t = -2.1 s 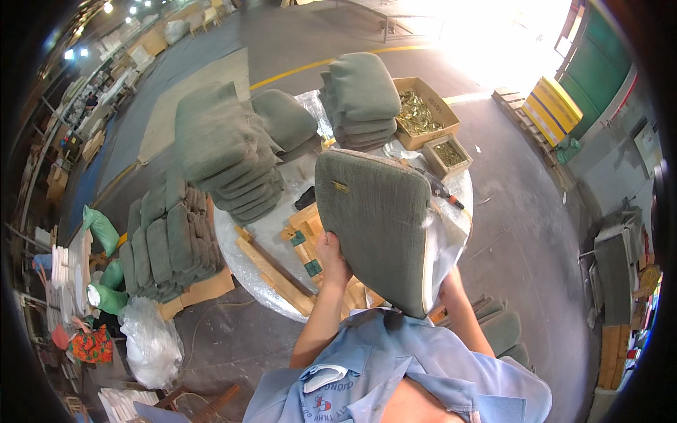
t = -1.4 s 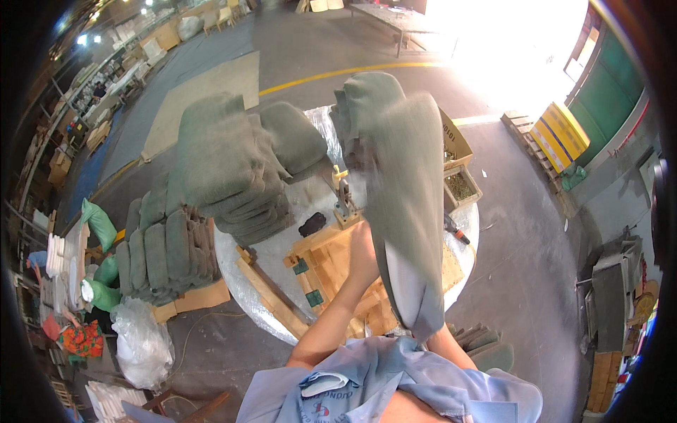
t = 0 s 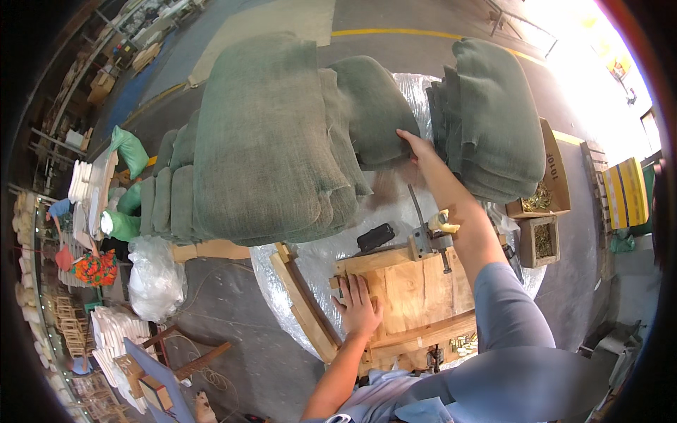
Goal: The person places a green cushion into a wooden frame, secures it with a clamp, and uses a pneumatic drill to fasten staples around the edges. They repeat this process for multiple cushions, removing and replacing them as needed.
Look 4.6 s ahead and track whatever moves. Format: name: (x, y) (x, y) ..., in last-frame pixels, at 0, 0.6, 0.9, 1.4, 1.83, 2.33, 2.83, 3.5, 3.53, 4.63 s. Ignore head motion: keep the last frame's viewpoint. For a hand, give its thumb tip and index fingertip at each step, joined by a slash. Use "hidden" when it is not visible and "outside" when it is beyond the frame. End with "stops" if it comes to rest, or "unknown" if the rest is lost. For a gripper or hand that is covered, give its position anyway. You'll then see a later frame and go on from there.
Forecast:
green cushion: (372, 109) (504, 130) hidden (439, 396) (454, 374) (413, 337) (471, 319) (431, 297) (434, 295) (426, 293)
left hand: (378, 302)/(358, 279) (385, 288)/(365, 266) (331, 372)/(378, 284) (450, 383)/(472, 367) (426, 356)/(438, 341) (403, 341)/(406, 329) (372, 319)/(366, 310) (373, 325)/(363, 309) (380, 323)/(368, 307) (495, 285)/(492, 277)
right hand: (396, 131)/(408, 138) (532, 179)/(535, 147) outside (495, 413)/(485, 372) (487, 367)/(484, 350) (464, 351)/(438, 340) (486, 340)/(480, 324) (434, 310)/(425, 305) (433, 313)/(424, 308) (470, 263)/(480, 244)

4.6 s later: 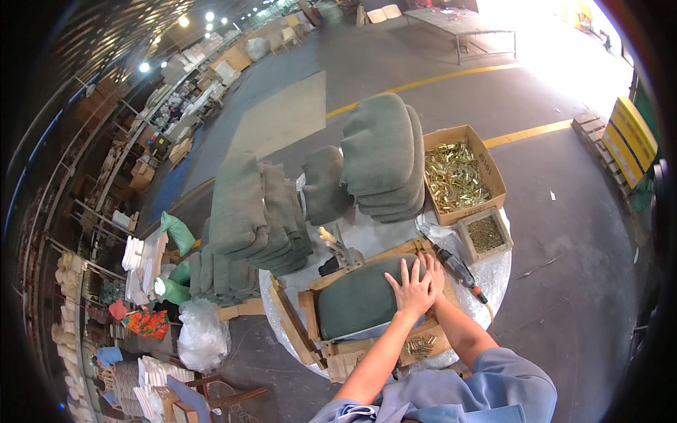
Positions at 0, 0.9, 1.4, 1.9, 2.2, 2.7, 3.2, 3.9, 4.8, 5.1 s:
left hand: (434, 284)/(430, 278) (427, 278)/(417, 263) (428, 280)/(421, 265) (333, 314)/(316, 311) (321, 302)/(318, 301) (336, 277)/(331, 273) (333, 278)/(329, 274) (384, 343)/(384, 331) (382, 338)/(379, 326) (380, 340)/(375, 328)
right hand: (418, 273)/(423, 254) (437, 271)/(444, 270) (433, 269)/(439, 267) (391, 250)/(390, 242) (392, 250)/(397, 248) (393, 252)/(399, 249) (393, 251)/(397, 248) (398, 380)/(412, 372) (405, 379)/(411, 372) (401, 383)/(409, 379)

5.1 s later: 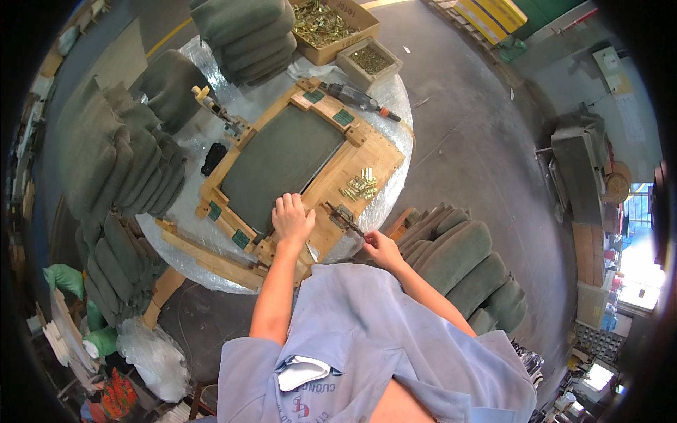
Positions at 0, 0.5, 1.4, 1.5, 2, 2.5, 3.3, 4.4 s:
red-handled toggle clamp: (345, 221) (347, 223) (321, 206) (324, 204) (333, 213) (333, 213) (340, 220) (341, 217)
left hand: (311, 211)/(299, 200) (313, 213)/(285, 181) (313, 210)/(287, 182) (307, 202)/(282, 182) (239, 181)/(221, 175) (236, 175)/(219, 166) stops
right hand: (364, 244)/(367, 237) (362, 240)/(369, 234) (314, 197)/(325, 200) (316, 192)/(326, 197) (297, 112)/(301, 94) (293, 122)/(295, 102) (337, 210)/(345, 200) (339, 203)/(343, 201)

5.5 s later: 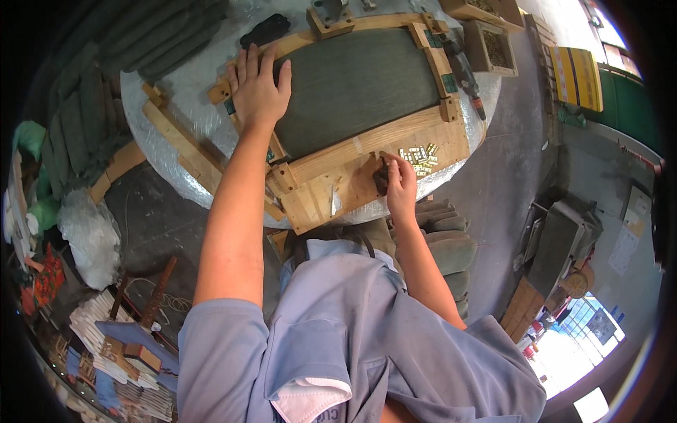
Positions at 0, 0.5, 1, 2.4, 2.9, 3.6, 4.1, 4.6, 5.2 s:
right hand: (394, 163)/(392, 160) (416, 197)/(409, 196) (383, 163)/(390, 179) (413, 184)/(410, 201) (395, 155)/(396, 169) (380, 149)/(381, 146) (382, 147)/(382, 148) (399, 159)/(401, 164) (383, 160)/(388, 173)

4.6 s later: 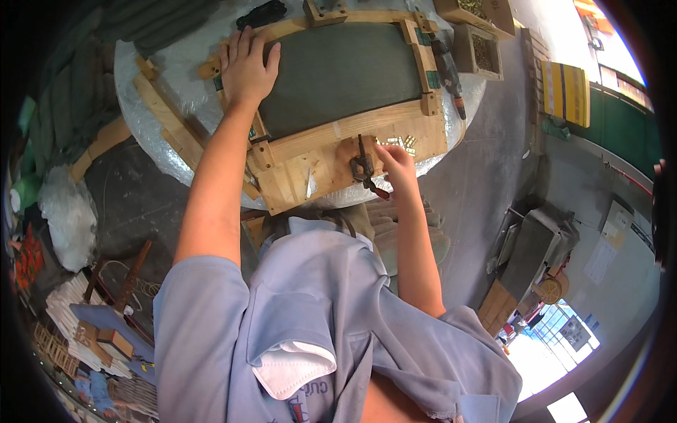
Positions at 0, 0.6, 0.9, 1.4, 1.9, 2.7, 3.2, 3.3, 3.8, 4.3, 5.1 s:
red-handled toggle clamp: (365, 169) (360, 162) (364, 167) (360, 160) (364, 164) (359, 144) (357, 144) (356, 144) (359, 138) (360, 137) (365, 164)
left hand: (276, 47)/(264, 30) (275, 47)/(264, 29) (272, 51)/(263, 34) (274, 52)/(264, 34) (269, 51)/(258, 34) (277, 35)/(259, 19) (279, 30)/(255, 22) (277, 31)/(253, 22) (278, 29)/(258, 17) (279, 29)/(257, 18) (265, 36)/(248, 40)
right hand: (377, 149)/(378, 154) (362, 148)/(365, 161) (371, 158)/(369, 170) (359, 146)/(366, 160) (375, 161)/(371, 170) (361, 127)/(362, 141) (357, 128)/(357, 141) (356, 129)/(356, 141) (347, 125)/(360, 130) (336, 129)/(361, 133) (462, 95)/(428, 86)

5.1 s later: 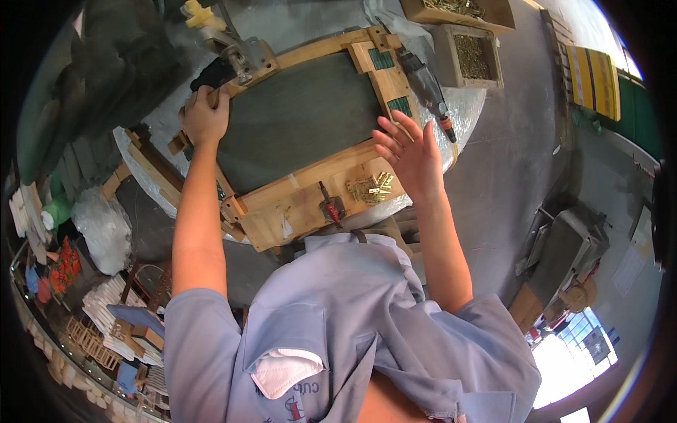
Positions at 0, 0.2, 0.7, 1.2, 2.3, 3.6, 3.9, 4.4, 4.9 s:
long wooden bar: (164, 180) (164, 180) (164, 180) (164, 180) (164, 180) (207, 190) (256, 132) (289, 74) (300, 64)
left hand: (224, 89)/(212, 93) (223, 90)/(213, 96) (224, 91)/(215, 97) (238, 118)/(213, 99) (245, 134)/(211, 120) (199, 240)/(177, 241) (215, 173)/(194, 161) (237, 113)/(222, 89) (244, 113)/(220, 92)
right hand: (430, 122)/(391, 114) (408, 68)/(387, 65) (340, 44)/(343, 35) (351, 72)/(356, 43) (361, 99)/(371, 67) (398, 208)/(394, 204) (390, 210)/(390, 205) (402, 234)/(401, 233) (411, 188)/(410, 187)

